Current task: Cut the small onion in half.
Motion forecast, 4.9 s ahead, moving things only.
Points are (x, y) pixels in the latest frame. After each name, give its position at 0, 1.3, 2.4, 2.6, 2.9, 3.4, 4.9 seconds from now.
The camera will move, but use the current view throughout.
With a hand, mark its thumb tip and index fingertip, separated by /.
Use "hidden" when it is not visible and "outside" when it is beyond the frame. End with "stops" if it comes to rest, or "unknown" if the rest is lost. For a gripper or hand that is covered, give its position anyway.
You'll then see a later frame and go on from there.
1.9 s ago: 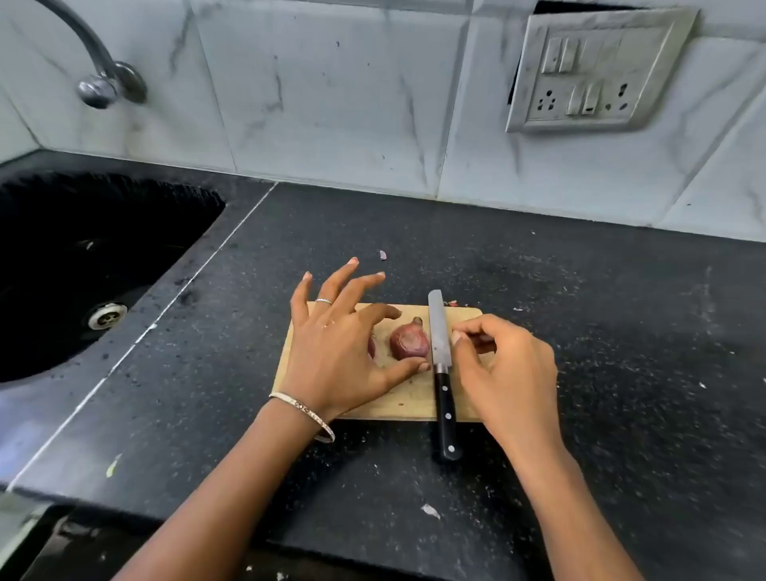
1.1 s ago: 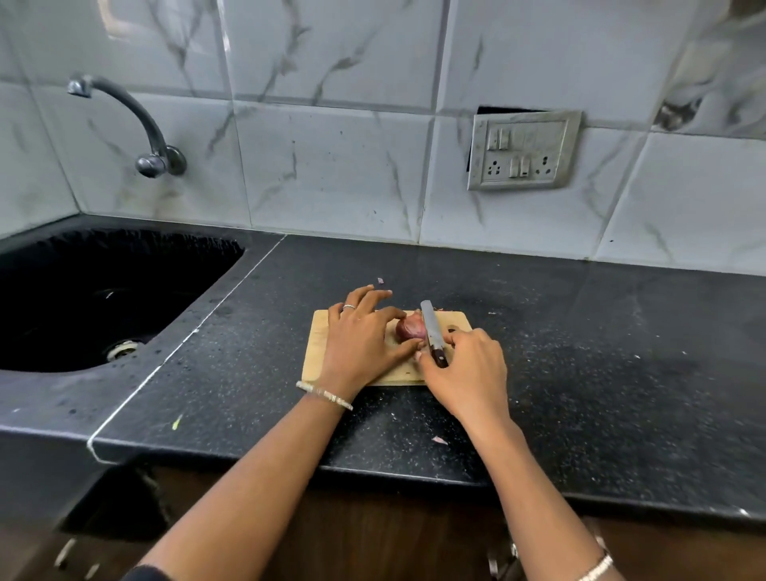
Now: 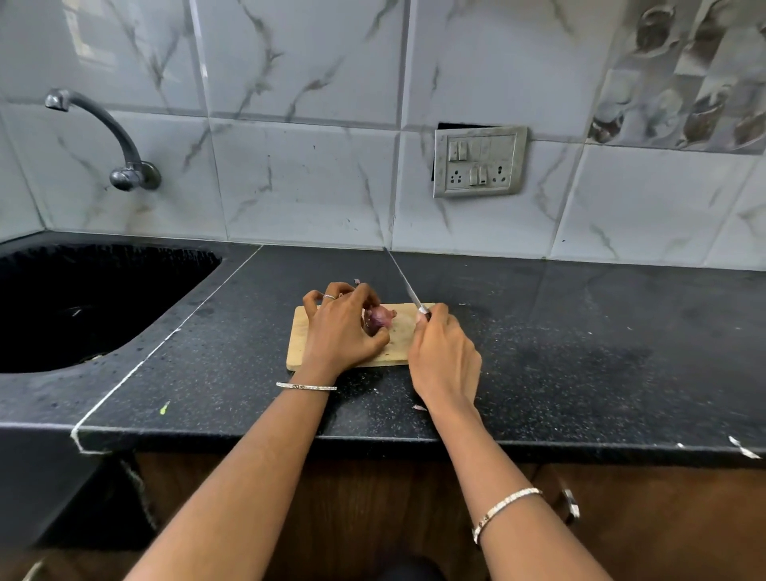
large red onion: hidden hidden hidden hidden (342, 313) (322, 302) (317, 304)
black-handled knife: (421, 308) (411, 328) (407, 326) (407, 325) (407, 322) stops
left hand: (386, 327)/(375, 306) (388, 323)/(374, 312) (384, 327)/(373, 315) (387, 329)/(379, 312) (367, 324)/(337, 280) (341, 314)/(321, 284) (394, 326)/(389, 303)
right hand: (425, 314)/(435, 314) (419, 331)/(418, 331) (410, 327)/(412, 326) (409, 325)/(409, 323) (413, 322)/(411, 315) (415, 325)/(416, 314) (417, 322)/(411, 309)

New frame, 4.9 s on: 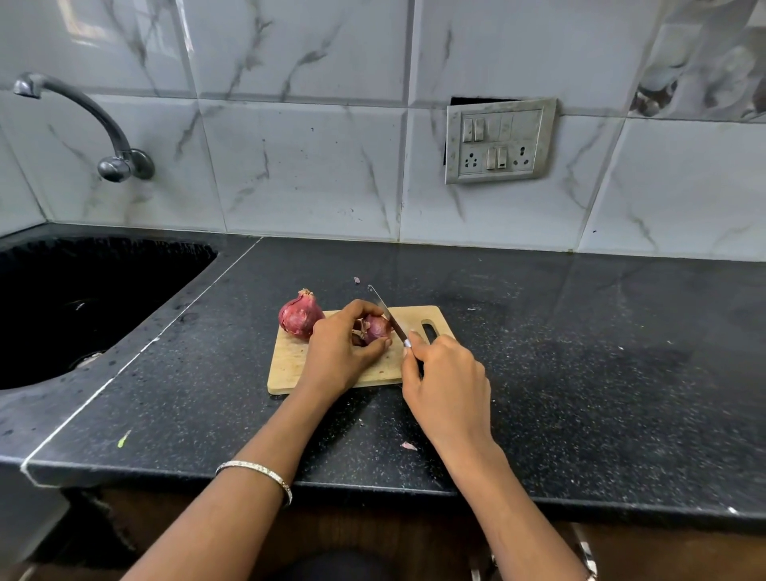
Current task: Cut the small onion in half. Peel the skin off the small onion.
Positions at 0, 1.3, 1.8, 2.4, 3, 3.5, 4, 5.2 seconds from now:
small red onion: (375, 329) (368, 331) (373, 328) (375, 337) (373, 331) (364, 333) (355, 332) (343, 340)
black-handled knife: (406, 343) (440, 323) (400, 303) (400, 303) (428, 326) (448, 317) (397, 339) (360, 329)
left hand: (388, 340)/(382, 314) (381, 342)/(370, 305) (385, 345)/(378, 313) (389, 352)/(386, 322) (386, 339)/(374, 310) (382, 342)/(364, 316) (367, 340)/(358, 318) (329, 311)/(359, 333)
right hand: (410, 342)/(405, 324) (443, 327)/(445, 316) (383, 309)/(385, 307) (399, 319)/(394, 325) (443, 316)/(437, 299) (453, 326)/(463, 320) (403, 339)/(394, 313) (371, 332)/(355, 291)

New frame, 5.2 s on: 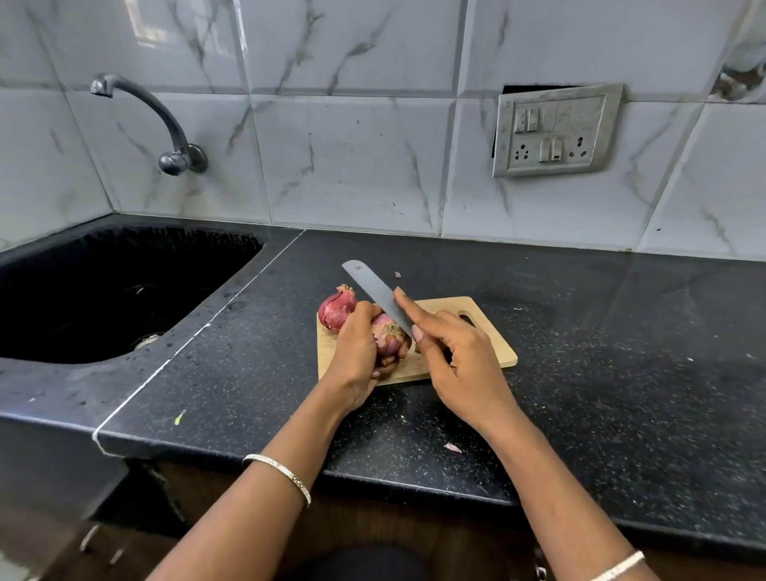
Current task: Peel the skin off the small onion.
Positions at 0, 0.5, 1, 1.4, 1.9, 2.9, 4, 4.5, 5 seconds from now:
small red onion: (387, 335) (372, 337) (371, 332) (326, 337) (365, 362) (417, 340) stops
black-handled knife: (406, 325) (394, 324) (463, 340) (477, 341) (514, 370) (452, 347) (443, 352) stops
wooden cutting board: (413, 341) (413, 341) (401, 341) (400, 344) (431, 381) (422, 380) stops
left hand: (373, 305)/(403, 329) (368, 303)/(393, 335) (357, 292)/(393, 318) (310, 316)/(330, 335) (349, 332)/(370, 345) (404, 321)/(425, 344) (402, 322)/(431, 337) (403, 323)/(426, 338) (401, 322)/(423, 335)
right hand: (416, 328)/(402, 286) (398, 333)/(388, 289) (421, 348)/(462, 337) (423, 365)/(466, 343) (469, 366)/(511, 323) (416, 351)/(427, 297) (411, 342)/(421, 310) (409, 336)/(421, 305) (411, 345)/(423, 308)

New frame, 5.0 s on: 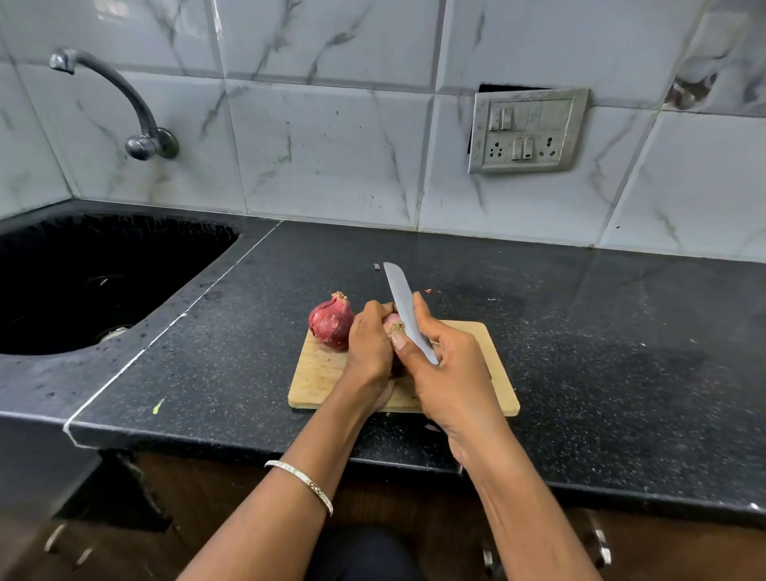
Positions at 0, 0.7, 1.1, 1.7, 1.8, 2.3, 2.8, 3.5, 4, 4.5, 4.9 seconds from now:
black-handled knife: (420, 340) (427, 354) (421, 338) (420, 339) (421, 349) (414, 344) (473, 325) (426, 336) (416, 356) (417, 341) (422, 373)
right hand: (391, 330)/(403, 295) (403, 352)/(414, 307) (393, 332)/(403, 293) (393, 330)/(402, 303) (396, 338)/(405, 310) (390, 327)/(396, 300) (453, 317)/(472, 327) (396, 328)/(406, 281) (393, 346)/(398, 305) (421, 337)/(411, 292) (423, 344)/(422, 298)

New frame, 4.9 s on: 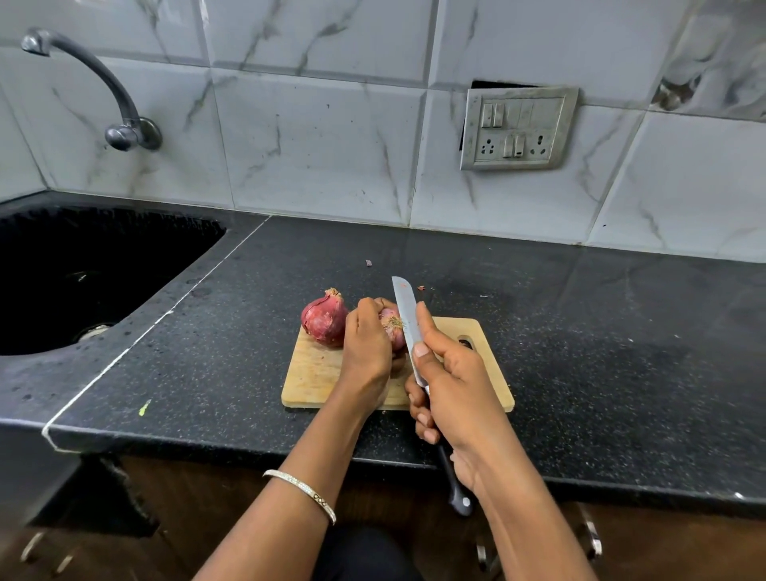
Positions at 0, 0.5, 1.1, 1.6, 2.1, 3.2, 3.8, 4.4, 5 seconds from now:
small red onion: (393, 329) (389, 327) (384, 322) (388, 323) (391, 321) (402, 330) (401, 328) (408, 323) (395, 352)
black-handled knife: (420, 371) (412, 366) (407, 385) (409, 379) (411, 355) (455, 308) (402, 328) (470, 335) (448, 371)
left hand: (371, 304)/(400, 317) (371, 302)/(398, 318) (367, 304)/(394, 318) (369, 304)/(394, 321) (380, 308)/(391, 329) (378, 305)/(412, 317) (388, 298)/(416, 316) (408, 296)/(411, 309) (414, 373)/(403, 320)
right hand: (421, 342)/(420, 296) (412, 330)/(406, 290) (406, 346)/(406, 301) (408, 339)/(407, 296) (403, 320)/(394, 284) (458, 328)/(458, 287) (408, 371)/(411, 320) (471, 334)/(473, 324) (451, 367)/(443, 348)

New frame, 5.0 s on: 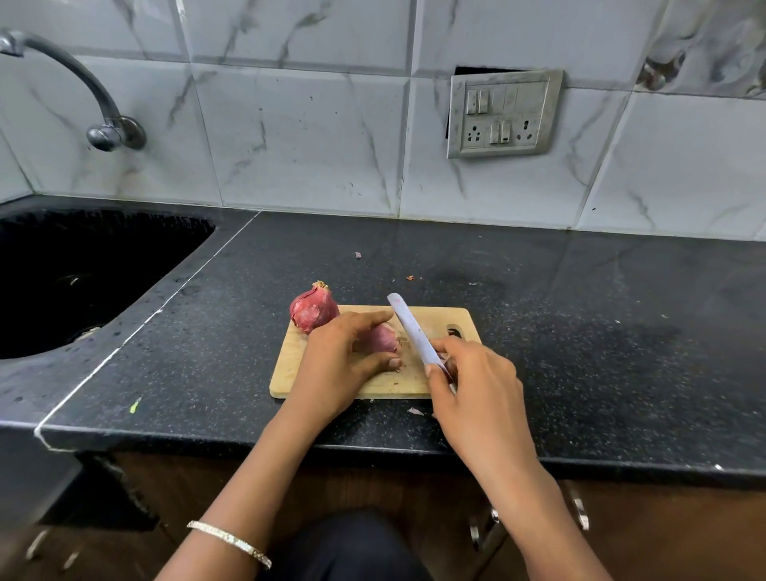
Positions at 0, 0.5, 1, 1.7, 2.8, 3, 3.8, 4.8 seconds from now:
small red onion: (382, 341) (383, 337) (380, 335) (380, 334) (380, 333) (381, 335) (373, 332) (394, 310)
black-handled knife: (433, 358) (408, 352) (398, 340) (399, 339) (401, 342) (400, 337) (460, 341) (545, 403)
left hand: (401, 361)/(389, 310) (404, 347)/(384, 322) (395, 344)/(380, 324) (393, 342)/(379, 325) (394, 341)/(380, 323) (394, 346)/(380, 325) (386, 347)/(379, 315) (411, 328)/(388, 288)
right hand: (436, 354)/(428, 335) (406, 359)/(404, 333) (407, 346)/(401, 323) (410, 343)/(405, 336) (417, 343)/(414, 346) (416, 337)/(416, 346) (467, 327)/(470, 328) (417, 304)/(406, 294)

